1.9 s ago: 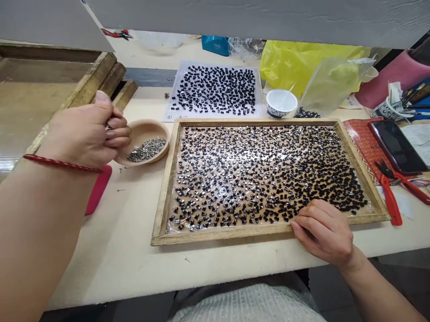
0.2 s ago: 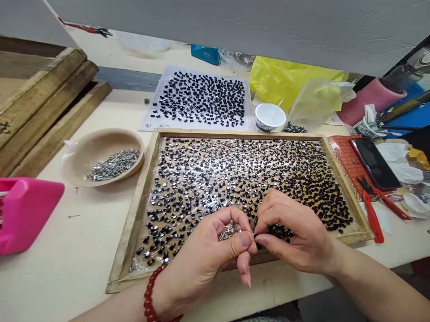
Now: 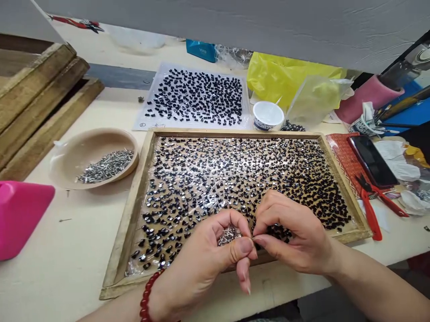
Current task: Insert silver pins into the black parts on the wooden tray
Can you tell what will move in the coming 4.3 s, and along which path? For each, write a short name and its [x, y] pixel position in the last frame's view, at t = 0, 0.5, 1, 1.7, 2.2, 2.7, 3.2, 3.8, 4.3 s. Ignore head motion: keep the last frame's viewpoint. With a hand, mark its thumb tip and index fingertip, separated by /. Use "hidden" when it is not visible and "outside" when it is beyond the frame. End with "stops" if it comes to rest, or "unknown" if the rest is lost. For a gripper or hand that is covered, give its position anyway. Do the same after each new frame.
handful of silver pins: [228, 235] [230, 236] [219, 248] [216, 254] [223, 235] [228, 242] [225, 229] [215, 255] [224, 240]
single silver pin: [253, 238] [280, 181] [268, 177] [267, 175] hidden hidden hidden hidden hidden
left hand: [257, 238]/[247, 242] [238, 215]/[247, 221] [237, 212]/[235, 238] [233, 212]/[227, 253] [251, 229]/[247, 239] [260, 244]/[251, 250] [244, 219]/[249, 228] [230, 209]/[225, 260] [253, 237]/[241, 250]
right hand: [258, 239]/[259, 241] [285, 182]/[285, 185] [272, 176]/[272, 180] [270, 174]/[270, 176] [267, 202]/[265, 195] [260, 246]/[258, 244] [277, 180]/[277, 183] [272, 180]/[272, 183] [273, 190]/[272, 190]

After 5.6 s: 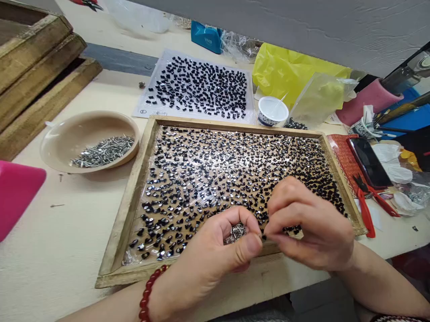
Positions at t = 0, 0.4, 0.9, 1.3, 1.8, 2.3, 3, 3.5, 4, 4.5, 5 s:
handful of silver pins: [235, 233] [231, 231] [226, 228] [229, 219] [233, 239] [230, 240] [235, 243] [236, 227] [231, 250] [234, 256] [237, 263]
left hand: [266, 230]/[258, 240] [242, 204]/[249, 212] [239, 203]/[254, 225] [252, 215]/[258, 217] [269, 238]/[253, 251] [269, 241]/[253, 256] [278, 252]/[256, 259] [259, 221]/[265, 230] [246, 209]/[244, 253] [254, 217]/[251, 258] [276, 263]/[254, 289]
right hand: [273, 228]/[271, 230] [276, 172]/[274, 175] [270, 173]/[271, 176] [270, 172]/[271, 176] [276, 177]/[273, 175] [266, 243]/[262, 238] [266, 254]/[266, 251] [277, 182]/[274, 183] [269, 182]/[268, 183] [267, 182]/[267, 182] [254, 196]/[251, 196]

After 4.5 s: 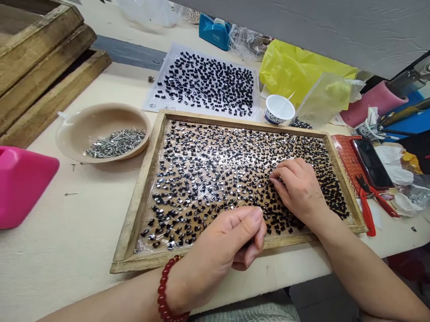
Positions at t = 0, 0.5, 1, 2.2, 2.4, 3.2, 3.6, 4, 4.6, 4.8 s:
handful of silver pins: [245, 244] [249, 251] [252, 269] [255, 268] [255, 269] [255, 274] [257, 274] [257, 276] [243, 236] [242, 234]
left hand: [263, 209]/[261, 247] [289, 250]/[265, 274] [309, 299]/[273, 302] [300, 288]/[277, 304] [299, 287]/[275, 303] [309, 314]/[277, 312] [307, 316]/[281, 312] outside/[281, 311] [273, 231]/[273, 247] [273, 228]/[269, 246]
right hand: [273, 178]/[272, 179] [262, 190]/[259, 190] [226, 187]/[229, 190] [227, 183]/[229, 188] [229, 188]/[229, 191] [228, 185]/[233, 190] [227, 184]/[232, 189] [227, 183]/[232, 188] [263, 188]/[262, 192] [280, 222]/[282, 229]

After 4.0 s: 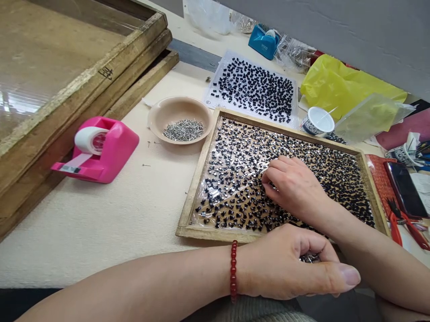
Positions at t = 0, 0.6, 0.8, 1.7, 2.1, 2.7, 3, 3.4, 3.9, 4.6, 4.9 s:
handful of silver pins: [310, 259] [295, 224] [294, 223] [299, 218] [295, 223] [295, 223] hidden hidden hidden [306, 188] [303, 188]
left hand: [376, 299]/[335, 289] [330, 223]/[324, 238] [329, 221]/[319, 237] [330, 217]/[313, 230] [305, 198]/[301, 222] [306, 192]/[302, 222] [306, 174]/[302, 198] [350, 186]/[338, 204] [346, 181]/[343, 197] [315, 171]/[330, 178] [308, 172]/[317, 169]
right hand: [266, 179]/[270, 184] [315, 187]/[316, 190] [330, 219]/[334, 225] [338, 223]/[344, 225] [310, 188]/[308, 191] [308, 188]/[307, 191] [312, 190]/[310, 190] [338, 194]/[338, 194] [342, 195]/[351, 195] [340, 188]/[344, 190] [317, 188]/[317, 191]

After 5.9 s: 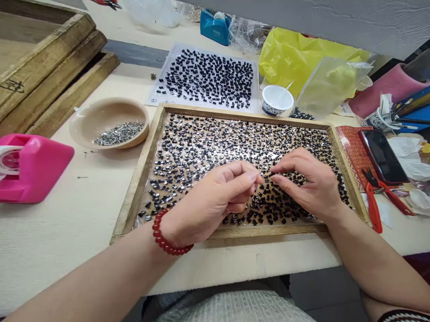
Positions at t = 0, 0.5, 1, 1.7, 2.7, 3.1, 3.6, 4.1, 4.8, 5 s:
handful of silver pins: [234, 183] [244, 189] [244, 190] hidden hidden hidden [240, 188] [226, 184] [230, 183] [233, 187]
single silver pin: hidden [269, 191] [271, 190] [273, 202] [268, 170] hidden hidden hidden hidden hidden
left hand: [261, 175]/[258, 189] [276, 189]/[266, 201] [276, 191]/[268, 202] [268, 183]/[266, 201] [254, 168]/[252, 190] [262, 171]/[254, 193] [268, 180]/[258, 199] [240, 163]/[234, 181] [243, 167]/[239, 179] [245, 166]/[246, 179]
right hand: [273, 178]/[273, 174] [272, 193]/[274, 191] [274, 189]/[275, 192] [280, 199]/[285, 201] [270, 167]/[274, 172] [273, 177]/[276, 176] [268, 190]/[268, 193] [284, 160]/[284, 165] [280, 158]/[280, 163] [280, 158]/[280, 163]

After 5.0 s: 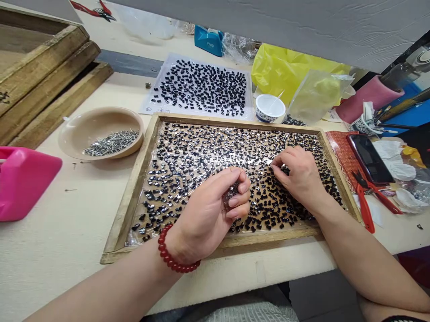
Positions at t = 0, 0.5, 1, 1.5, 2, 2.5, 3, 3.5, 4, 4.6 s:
left hand: [243, 173]/[243, 186] [246, 173]/[248, 188] [256, 178]/[251, 194] [258, 182]/[265, 192] [241, 166]/[246, 186] [247, 175]/[255, 173] [250, 170]/[246, 196] [285, 217]/[262, 237] [265, 184]/[269, 214] [247, 169]/[243, 198]
right hand: [275, 163]/[275, 168] [274, 163]/[274, 167] [274, 173]/[274, 173] [281, 178]/[282, 181] [274, 175]/[276, 178] [273, 174]/[275, 177] [273, 174]/[275, 177] [277, 209]/[264, 209] [284, 183]/[286, 185] [272, 170]/[274, 175]

